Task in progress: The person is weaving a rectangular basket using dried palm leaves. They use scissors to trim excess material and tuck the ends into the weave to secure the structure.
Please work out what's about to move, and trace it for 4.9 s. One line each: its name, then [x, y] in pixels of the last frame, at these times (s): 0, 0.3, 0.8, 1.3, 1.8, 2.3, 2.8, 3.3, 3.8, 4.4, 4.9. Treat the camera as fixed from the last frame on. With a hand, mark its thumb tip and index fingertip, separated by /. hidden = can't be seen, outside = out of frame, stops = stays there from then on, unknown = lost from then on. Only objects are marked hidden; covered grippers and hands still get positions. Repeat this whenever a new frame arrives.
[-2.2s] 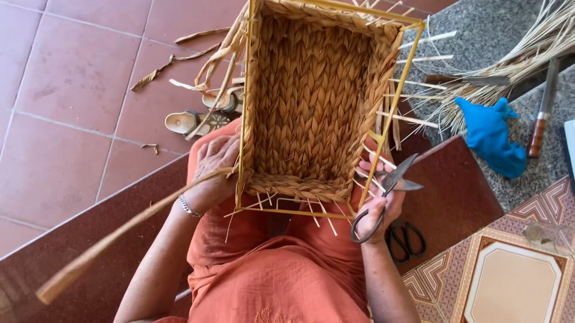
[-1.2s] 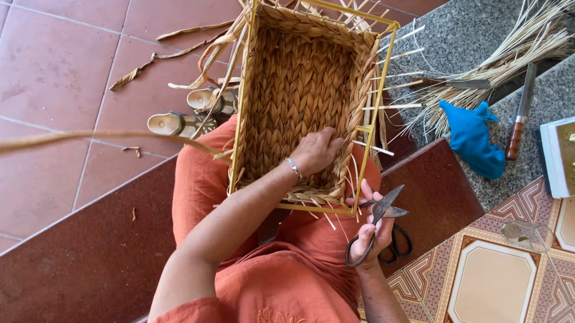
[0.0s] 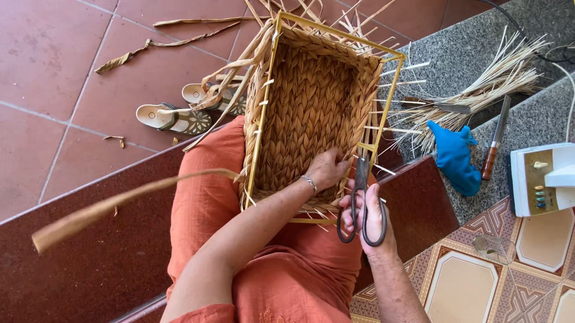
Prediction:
rectangular woven basket with yellow frame: [313, 121] [312, 120] [321, 123] [322, 122] [320, 127] [309, 130] [302, 130] stops
large dark metal scissors: [361, 197] [365, 189] [352, 194] [347, 190] [335, 192] [335, 197] [338, 174] [338, 165] [329, 169] [329, 164] [329, 161]
left hand: [349, 162]/[340, 160] [341, 151]/[340, 152] [340, 157]/[340, 157] [338, 160]/[341, 160] [321, 145]/[327, 148] [352, 135]/[346, 133] [345, 131]/[343, 131] [343, 131]/[342, 133] [333, 115]/[331, 116] [332, 121]/[333, 120] [331, 122]/[331, 122]
right hand: [379, 187]/[350, 184] [381, 174]/[353, 176] [361, 172]/[345, 191] [354, 173]/[339, 190] [334, 180]/[329, 194] [340, 195]/[329, 190] [347, 165]/[326, 178] [338, 157]/[326, 163] [329, 161]/[319, 174] [331, 154]/[318, 170] [331, 149]/[319, 164]

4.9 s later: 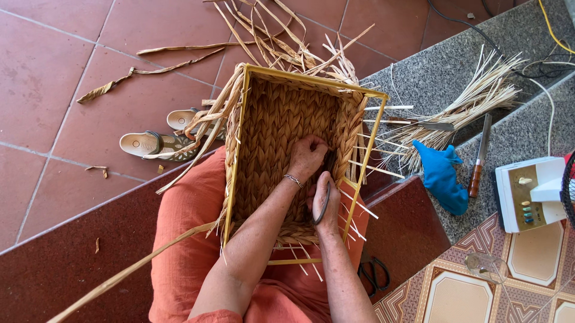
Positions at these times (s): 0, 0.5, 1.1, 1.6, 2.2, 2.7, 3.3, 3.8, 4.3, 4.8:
large dark metal scissors: [324, 184] [324, 183] [325, 181] [324, 182] [324, 173] [324, 173] [322, 173] [323, 174] [321, 167] [323, 164]
left hand: [324, 145]/[324, 145] [323, 146]/[324, 146] [323, 142]/[325, 126] [320, 139]/[325, 132] [326, 136]/[327, 133] [325, 139]/[325, 137] [317, 133]/[320, 125] [326, 139]/[321, 139] [319, 130]/[319, 129] [318, 129]/[319, 128]
right hand: [326, 173]/[314, 187] [324, 174]/[314, 181] [333, 171]/[311, 185] [331, 169]/[311, 187] [330, 162]/[313, 177] [333, 163]/[314, 178] [331, 165]/[312, 180] [333, 166]/[311, 179] [336, 153]/[310, 167] [329, 152]/[314, 168]

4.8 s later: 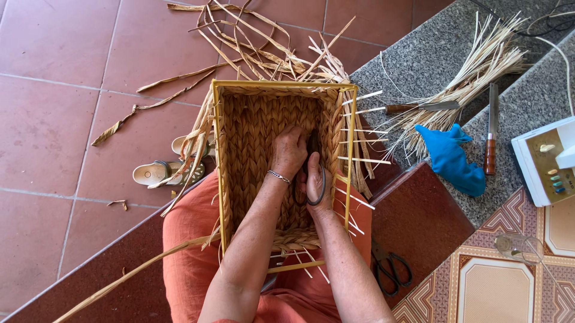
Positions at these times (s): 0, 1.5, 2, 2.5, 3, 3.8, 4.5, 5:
rectangular woven basket with yellow frame: [282, 168] [291, 167] [294, 165] [295, 166] [295, 166] [294, 164] [293, 163] [294, 157]
large dark metal scissors: [313, 167] [322, 168] [325, 165] [328, 152] [330, 153] [398, 143] [369, 143] [380, 146]
left hand: [302, 133]/[303, 132] [319, 121]/[319, 119] [326, 116]/[325, 112] [329, 117]/[326, 114] [325, 115]/[323, 113] [329, 127]/[331, 121] [333, 126]/[331, 122] [326, 143]/[323, 141]
right hand: [316, 154]/[305, 173] [322, 160]/[312, 177] [327, 151]/[316, 171] [325, 142]/[316, 154] [327, 142]/[320, 156] [382, 140]/[387, 130] [347, 132]/[350, 120] [359, 138]/[365, 126]

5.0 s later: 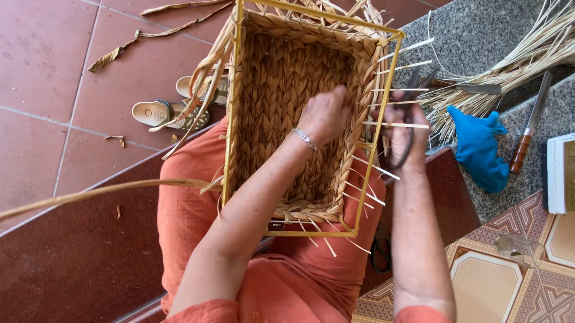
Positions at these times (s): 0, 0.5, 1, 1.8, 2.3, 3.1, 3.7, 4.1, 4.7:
rectangular woven basket with yellow frame: [305, 118] [312, 119] [320, 114] [323, 115] [322, 114] [331, 111] [328, 112] [325, 112] [330, 114]
large dark metal scissors: [406, 121] [406, 217] [370, 193] [369, 201] [360, 211] [327, 221] [321, 225] stops
left hand: [344, 107]/[342, 105] [334, 193]/[328, 189] [333, 191]/[332, 185] [336, 189]/[334, 185] [320, 174]/[320, 167] [315, 178]/[315, 174] [310, 180]/[309, 175] [311, 178]/[309, 174] [314, 178]/[313, 173]
right hand: [385, 107]/[394, 94] [391, 237]/[389, 194] [368, 204]/[368, 194] [367, 212]/[373, 211] [352, 219]/[359, 217] [301, 229]/[327, 218] [302, 227]/[322, 223] [305, 229]/[323, 212] [307, 229]/[323, 209]

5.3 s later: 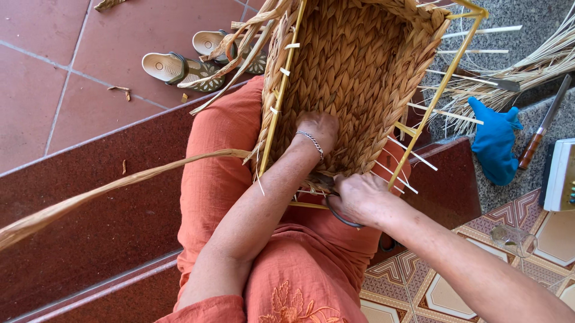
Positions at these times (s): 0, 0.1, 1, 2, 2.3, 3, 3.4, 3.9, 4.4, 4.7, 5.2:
rectangular woven basket with yellow frame: [350, 88] [349, 90] [369, 96] [336, 93] [338, 92] [343, 93] [344, 92] [341, 96] stops
large dark metal scissors: [340, 194] [353, 188] [332, 211] [316, 187] [314, 188] [310, 188] [307, 189] [302, 189] [296, 189] [353, 179] [440, 126]
left hand: [326, 135]/[320, 134] [327, 134]/[321, 131] [313, 173]/[315, 166] [273, 169]/[274, 150] [268, 178]/[269, 159] [274, 180]/[273, 174] [273, 179]/[273, 172] [266, 178]/[268, 173] [278, 163]/[273, 159] [303, 127]/[304, 125] [270, 118]/[280, 77]
right hand: [332, 200]/[345, 189] [346, 201]/[358, 176] [329, 230]/[328, 187] [302, 206]/[289, 167] [303, 204]/[286, 168] [299, 200]/[286, 174] [294, 198]/[282, 178] [292, 197]/[282, 179] [291, 197]/[281, 181] [346, 203]/[348, 164] [421, 128]/[442, 114]

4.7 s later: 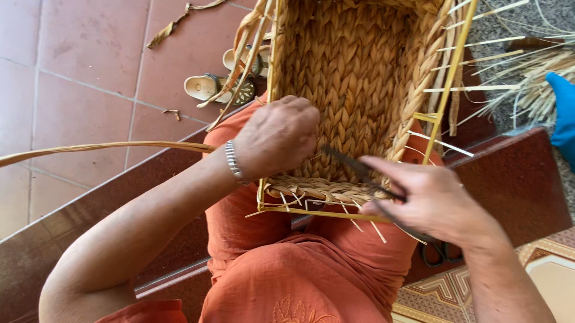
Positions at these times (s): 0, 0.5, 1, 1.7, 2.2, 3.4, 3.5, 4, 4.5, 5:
rectangular woven basket with yellow frame: [352, 92] [352, 93] [333, 86] [293, 94] [313, 105] [315, 103] [315, 102] [317, 105] stops
large dark metal scissors: [376, 184] [484, 114] [430, 118] [358, 102] [339, 138] [342, 163] [342, 163] [340, 147] [339, 156] [339, 163]
left hand: [308, 132]/[311, 129] [274, 126]/[277, 83] [244, 110]/[245, 81] [250, 121]/[235, 104] [320, 164]/[320, 160] [312, 162]/[316, 162] [311, 160]/[316, 161] [313, 169]/[312, 167] [324, 178]/[324, 169] [320, 178]/[322, 173]
right hand: [366, 211]/[371, 167] [457, 119]/[488, 98] [411, 123]/[422, 100] [350, 115]/[352, 88] [337, 144]/[339, 143] [341, 166]/[345, 165] [343, 167]/[349, 169] [341, 152]/[342, 147] [340, 166]/[344, 162] [334, 181]/[341, 167]

